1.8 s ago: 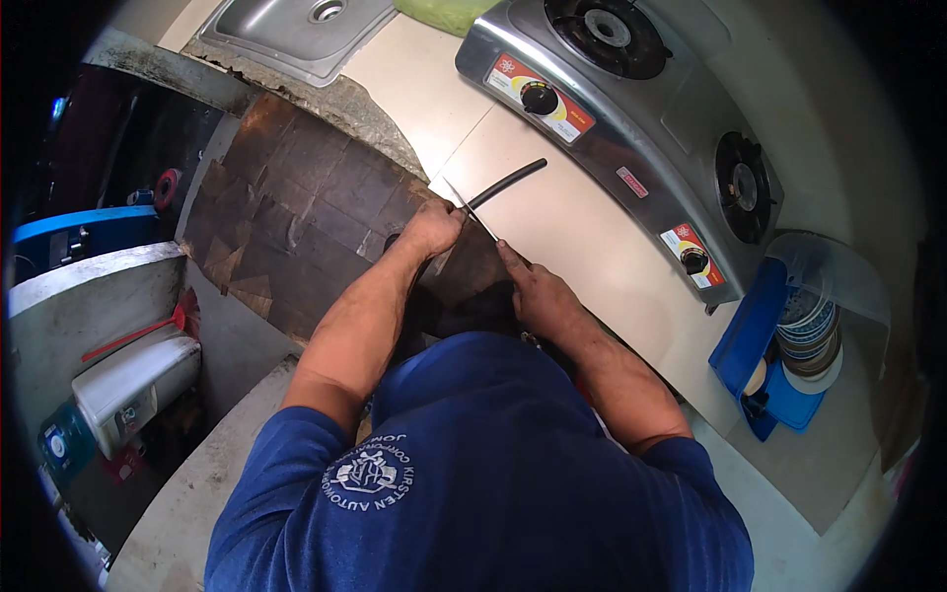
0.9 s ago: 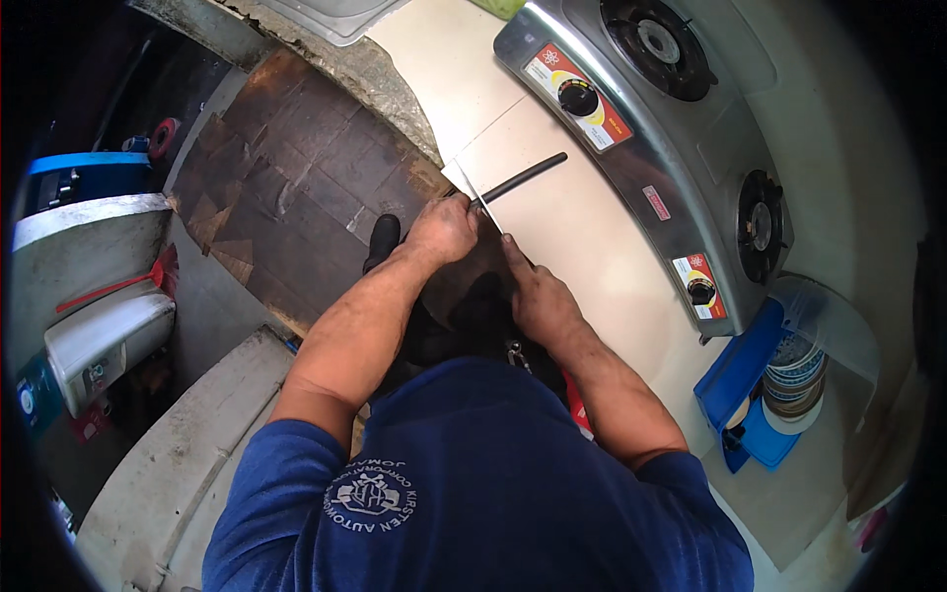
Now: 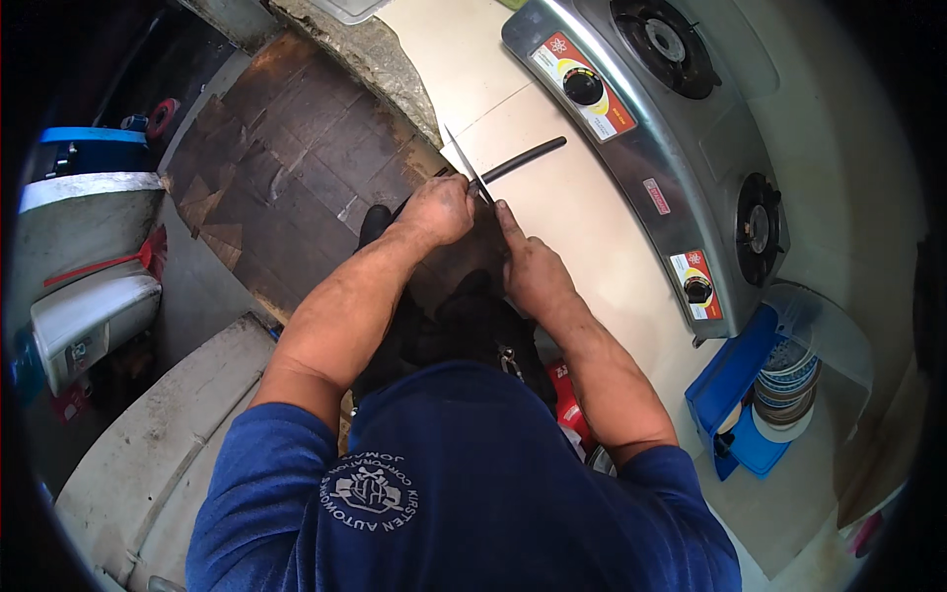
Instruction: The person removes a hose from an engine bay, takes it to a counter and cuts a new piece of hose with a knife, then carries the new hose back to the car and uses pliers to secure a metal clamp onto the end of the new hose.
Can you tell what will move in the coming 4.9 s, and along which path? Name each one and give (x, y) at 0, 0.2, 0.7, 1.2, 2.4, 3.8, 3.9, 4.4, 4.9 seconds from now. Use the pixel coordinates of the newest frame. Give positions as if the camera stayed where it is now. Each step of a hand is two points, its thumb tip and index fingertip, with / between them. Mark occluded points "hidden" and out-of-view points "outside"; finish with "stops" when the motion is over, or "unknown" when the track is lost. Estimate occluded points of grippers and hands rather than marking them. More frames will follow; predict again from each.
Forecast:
kitchen knife with red handle: (478, 179) (492, 204) (469, 169) (470, 175) (483, 190) (481, 187) (483, 189) (480, 189) (488, 194)
short black rubber hose piece: (525, 157) (523, 159) (524, 156) (519, 158) (516, 148) (510, 147) (510, 147) (508, 142) (502, 141)
right hand: (517, 261)/(507, 205) (526, 275)/(513, 220) (518, 254)/(504, 198) (518, 255)/(504, 198) (539, 274)/(521, 213) (544, 264)/(526, 208) (543, 262)/(525, 206) (538, 259)/(521, 201) (557, 264)/(531, 205)

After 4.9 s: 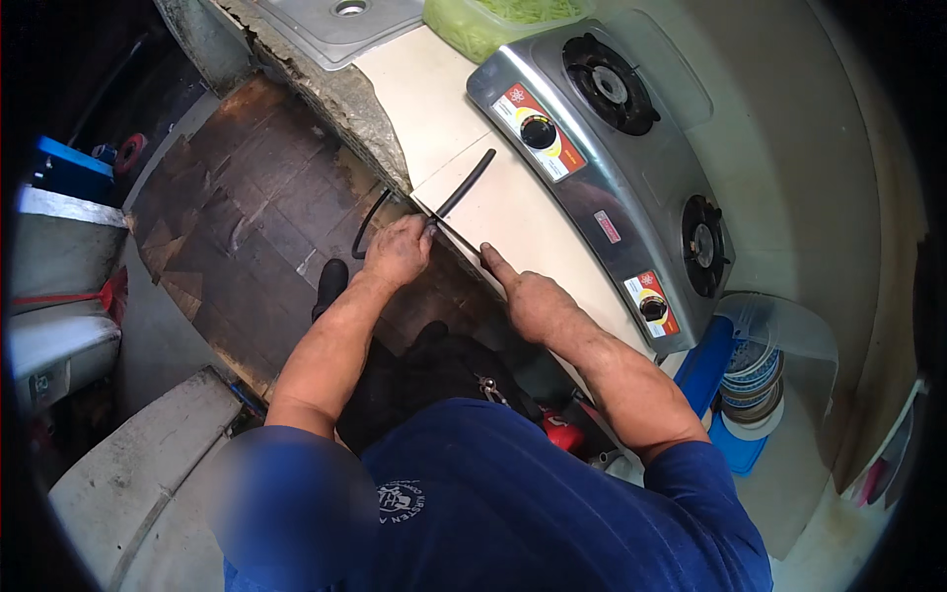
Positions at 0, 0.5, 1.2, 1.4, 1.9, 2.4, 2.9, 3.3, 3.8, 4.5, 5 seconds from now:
kitchen knife with red handle: (454, 235) (445, 228) (455, 242) (449, 237) (451, 238) (484, 220) (645, 369) (672, 356) hidden hidden hidden
short black rubber hose piece: (468, 184) (473, 187) (470, 185) (468, 183) (470, 184) (449, 140) (449, 140) (449, 140) (434, 139) (239, 51) (128, 39)
long black rubber hose: (358, 241) (357, 249) (373, 238) (392, 218) (424, 226) (414, 225) (367, 243) (346, 237) (364, 248) (137, 76) (79, 275)
left hand: (428, 229)/(420, 225) (433, 233)/(424, 232) (427, 234)/(420, 226) (429, 227)/(420, 228) (430, 229)/(423, 228) (428, 228)/(419, 219) (410, 164)/(394, 157) (379, 162)/(370, 156) (407, 187)/(400, 182) (138, 98)/(137, 104) (71, 249)/(70, 256)
right hand: (522, 296)/(494, 244) (499, 286)/(477, 235) (513, 296)/(490, 247) (512, 292)/(488, 243) (512, 293)/(486, 244) (523, 292)/(513, 237) (609, 395)/(631, 389) (649, 370)/(665, 373) (424, 152)/(460, 142) (258, 39)/(270, 34) (132, 44)/(139, 40)

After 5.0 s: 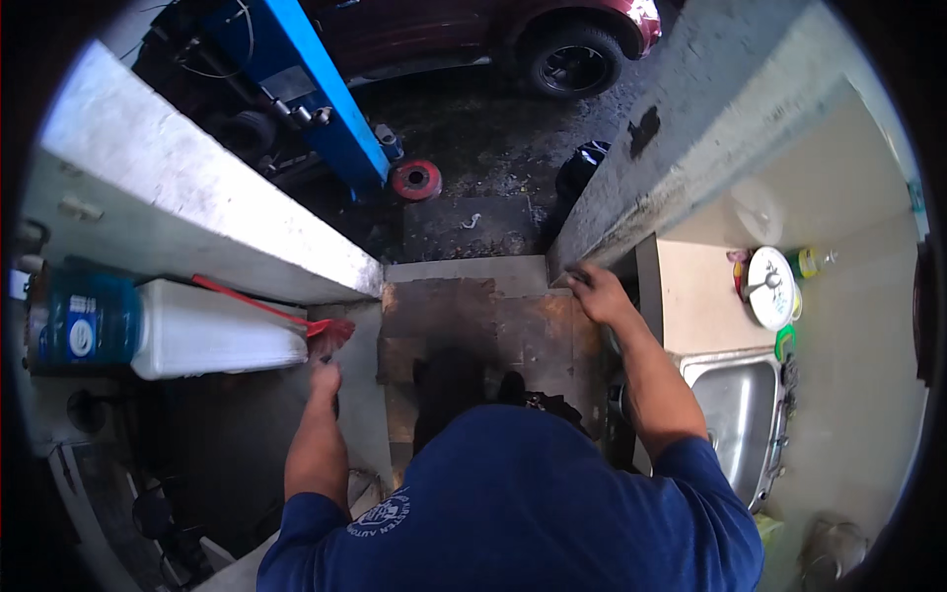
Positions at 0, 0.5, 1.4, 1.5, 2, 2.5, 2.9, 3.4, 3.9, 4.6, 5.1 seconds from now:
short black rubber hose piece: (574, 274) (595, 179) (575, 99) (581, 91) (622, 108) (687, 82) (706, 53) (719, 32) (710, 14) outside outside
long black rubber hose: (336, 403) (361, 333) (456, 99) (481, 81) (608, 56) (690, 68) (701, 51) (710, 34) (709, 18) outside outside
left hand: (335, 358)/(326, 350) (341, 306)/(338, 305) (446, 95)/(448, 94) (466, 74)/(469, 72) (596, 55)/(604, 59) (676, 58)/(683, 62) (707, 51)/(708, 50) (715, 34)/(714, 33) (709, 15)/(706, 15) outside outside
right hand: (569, 278)/(575, 264) (579, 189)/(579, 191) (571, 120)/(577, 111) (576, 108)/(582, 106) (616, 120)/(620, 124) (683, 90)/(683, 91) (704, 57)/(701, 58) (719, 39)/(717, 40) (712, 21)/(710, 22) outside outside

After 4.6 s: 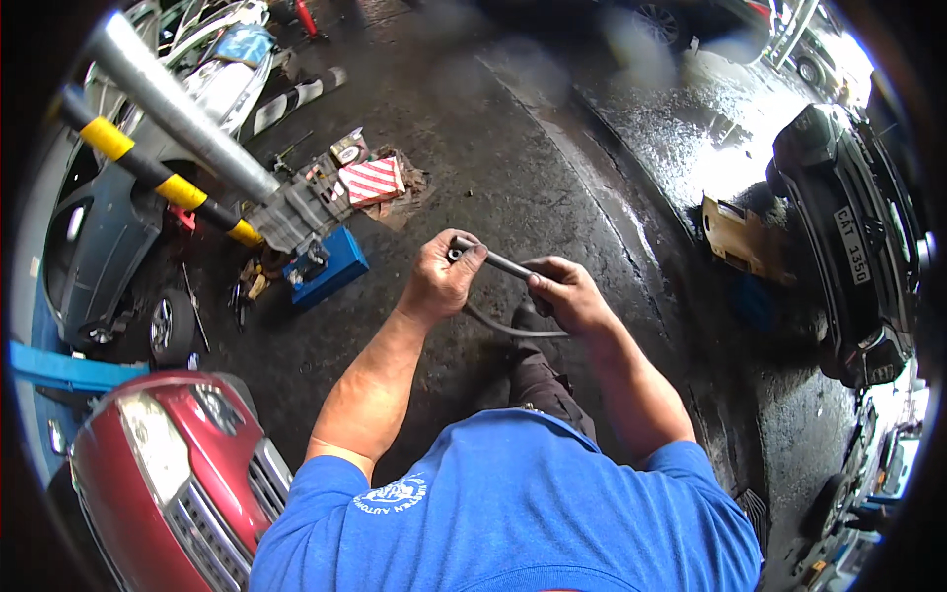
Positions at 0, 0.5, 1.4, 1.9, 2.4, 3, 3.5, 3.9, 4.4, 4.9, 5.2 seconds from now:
short black rubber hose piece: (505, 263) (465, 84) (399, 6) (381, 7) (366, 6) (303, 15) (238, 30) (233, 35) (239, 28) stops
long black rubber hose: (506, 330) (482, 114) (408, 24) (316, 10) (217, 51) (207, 81) (218, 44) stops
left hand: (482, 246)/(478, 250) (446, 74)/(451, 79) (386, 6)/(386, 9) (261, 20)/(267, 18) (191, 61)/(197, 57) (193, 80)/(191, 89) (234, 31)/(232, 32) (228, 35)/(228, 37) (234, 28)/(233, 31) stops
right hand: (532, 276)/(526, 268) (482, 73)/(485, 72) (408, 1)/outside (383, 1)/outside (368, 2)/(368, 1) (306, 10)/(306, 10) (246, 25)/(243, 30) (230, 36)/(226, 37) (236, 32)/(237, 37) (230, 38)/(228, 41) (236, 23)/(233, 24)

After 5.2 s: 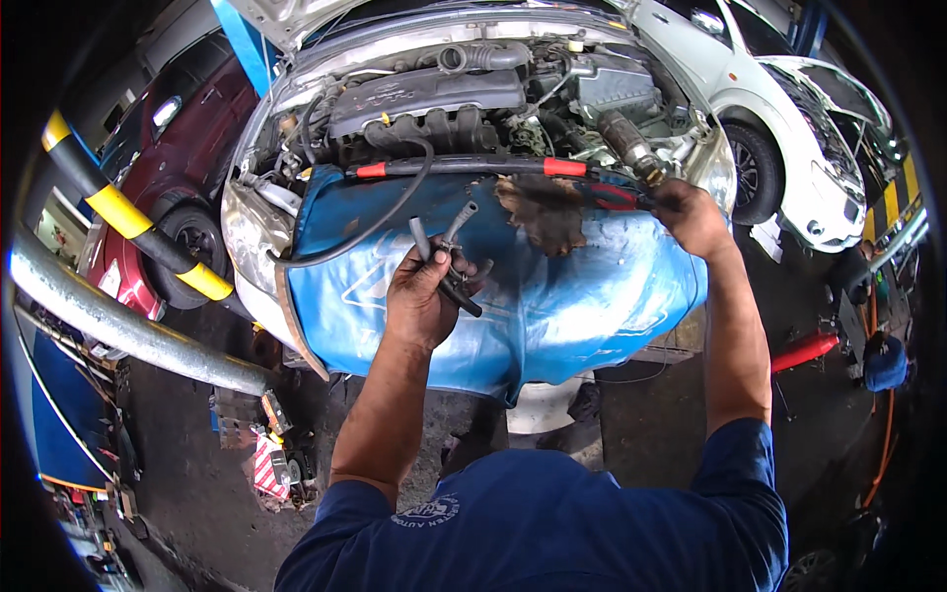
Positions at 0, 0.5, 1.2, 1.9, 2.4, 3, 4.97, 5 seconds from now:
short black rubber hose piece: (440, 275) (571, 293) (605, 336) (625, 339) (627, 355) (598, 373) (632, 343) (633, 344)
old bent hose with metal clamps: (456, 234) (601, 295) (648, 327) (661, 335) (656, 360) (645, 360) (661, 335) (662, 336)
red-handled needle-nose pliers: (616, 197) (666, 381) (646, 400) (656, 397) hidden hidden hidden hidden
left hand: (441, 251)/(446, 241) (589, 316)/(593, 291) (629, 346)/(618, 341) (647, 350)/(639, 341) (649, 368)/(641, 358) (634, 352)/(632, 357) (634, 344)/(646, 331) (635, 344)/(646, 331)
right hand: (660, 211)/(661, 197) (649, 324)/(642, 321) (646, 345)/(638, 351) (664, 344)/(655, 347) (653, 375)/(649, 378) (658, 376)/(666, 379) (656, 369)/(662, 367) (658, 368)/(663, 367)

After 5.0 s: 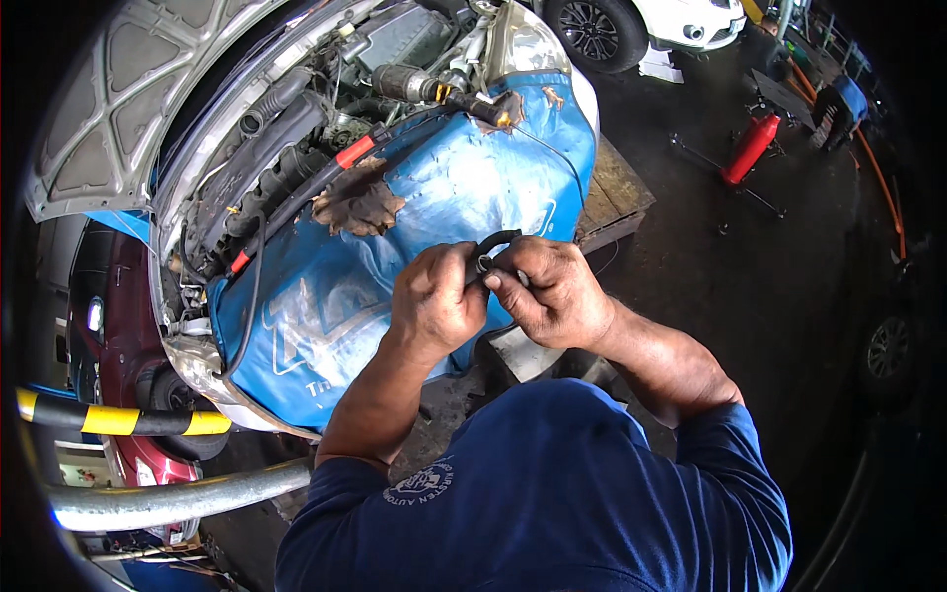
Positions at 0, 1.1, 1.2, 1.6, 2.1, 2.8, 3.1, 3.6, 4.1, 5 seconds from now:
short black rubber hose piece: (472, 269) hidden hidden hidden (457, 257) (481, 274) (480, 261) (499, 254) (506, 263) (505, 271)
old bent hose with metal clamps: (490, 244) (493, 248) (494, 249) (496, 260) (489, 244) (514, 232) (516, 232) (527, 208) (539, 211) (529, 212)
red-handled needle-nose pliers: hidden (533, 328) (533, 333) (536, 317) (559, 315) (647, 289) (642, 339) (592, 292) (570, 294) (564, 286)
left hand: (477, 268)/(475, 250) (485, 272)/(477, 246) (488, 271)/(478, 246) (483, 280)/(474, 267) (482, 258)/(480, 252) (516, 263)/(517, 249) (516, 255)/(515, 243) (539, 245)/(531, 228) (542, 252)/(536, 233) (540, 249)/(527, 229)
right hand: (496, 281)/(505, 276) (506, 262)/(509, 280) (510, 265)/(509, 282) (502, 281)/(508, 291) (532, 250)/(537, 267) (670, 195)/(645, 211) (637, 315)/(648, 328) (600, 331)/(604, 326) (576, 347)/(579, 340) (573, 332)/(576, 333)

